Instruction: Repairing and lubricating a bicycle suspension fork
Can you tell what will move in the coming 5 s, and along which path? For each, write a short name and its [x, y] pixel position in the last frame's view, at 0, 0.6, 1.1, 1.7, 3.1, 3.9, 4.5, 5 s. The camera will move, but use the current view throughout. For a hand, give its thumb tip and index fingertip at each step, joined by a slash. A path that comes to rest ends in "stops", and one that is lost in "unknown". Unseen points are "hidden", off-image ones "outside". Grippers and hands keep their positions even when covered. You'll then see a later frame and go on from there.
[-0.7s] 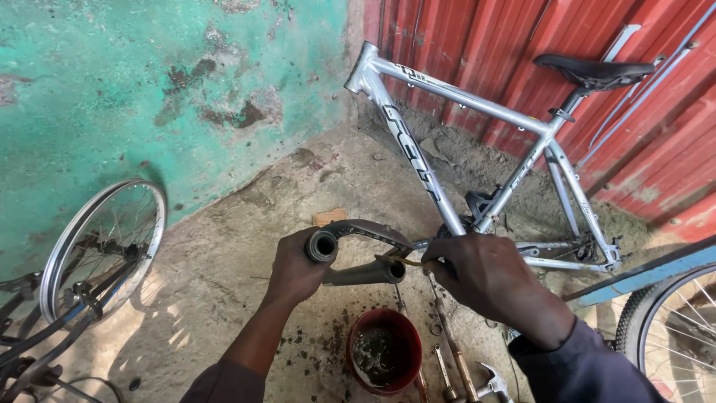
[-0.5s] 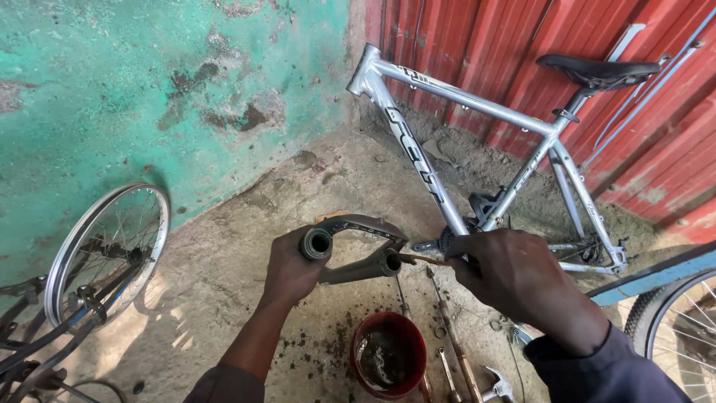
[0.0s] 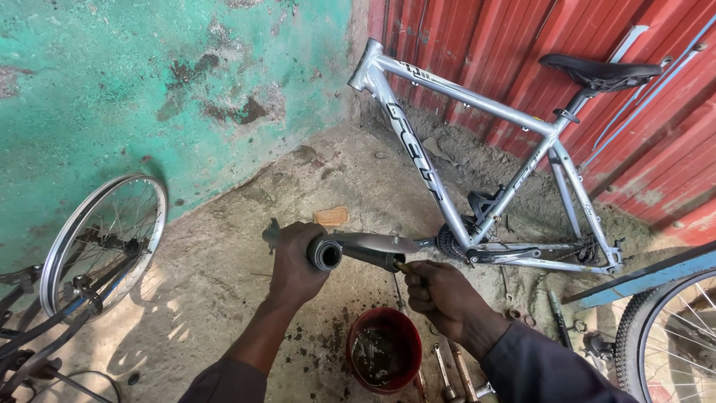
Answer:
dark suspension fork lowers: [347, 249] [340, 249] [324, 244] [331, 256] [308, 266] [318, 239] [266, 211] [263, 220]
small yellowish cleaning brush: [404, 269] [395, 264] [418, 247] [385, 262] [419, 304] [342, 321] stops
small dark red bucket of dirty liquid: [384, 349] [384, 349] [384, 349] [384, 349] [384, 349] [385, 348] [334, 329] [361, 313]
left hand: [333, 250]/[329, 244] [330, 245]/[325, 242] [317, 240]/[312, 234] [348, 261]/[346, 259] [312, 253]/[306, 247] [322, 238]/[305, 235] [268, 217]/[254, 214] [255, 218]/[246, 215]
right hand: [417, 265]/[405, 268] [412, 271]/[403, 266] [437, 260]/[439, 254] [400, 264]/[402, 264] [442, 304]/[444, 298] [406, 364]/[415, 385] [360, 355]/[354, 358] [357, 367]/[371, 401]

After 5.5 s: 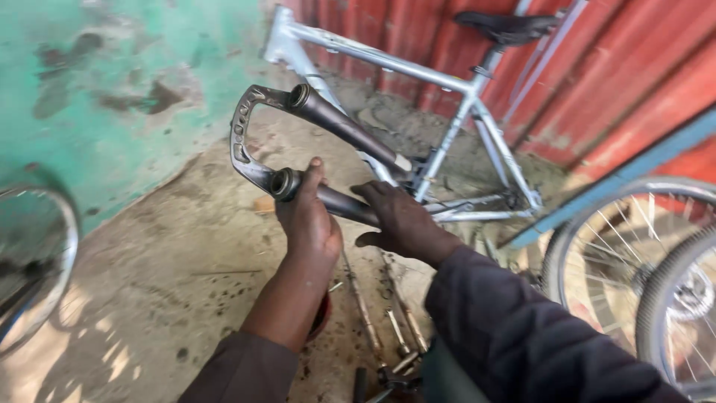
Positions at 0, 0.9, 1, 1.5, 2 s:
dark suspension fork lowers: [319, 157] [604, 329] [590, 360] outside outside
left hand: [316, 157]/[302, 176] [598, 342]/[581, 314] [590, 365]/[579, 336] [553, 362]/[546, 337] [552, 356]/[542, 331]
right hand: [364, 242]/[362, 196] [548, 352]/[553, 351] [548, 367]/[554, 372] outside outside

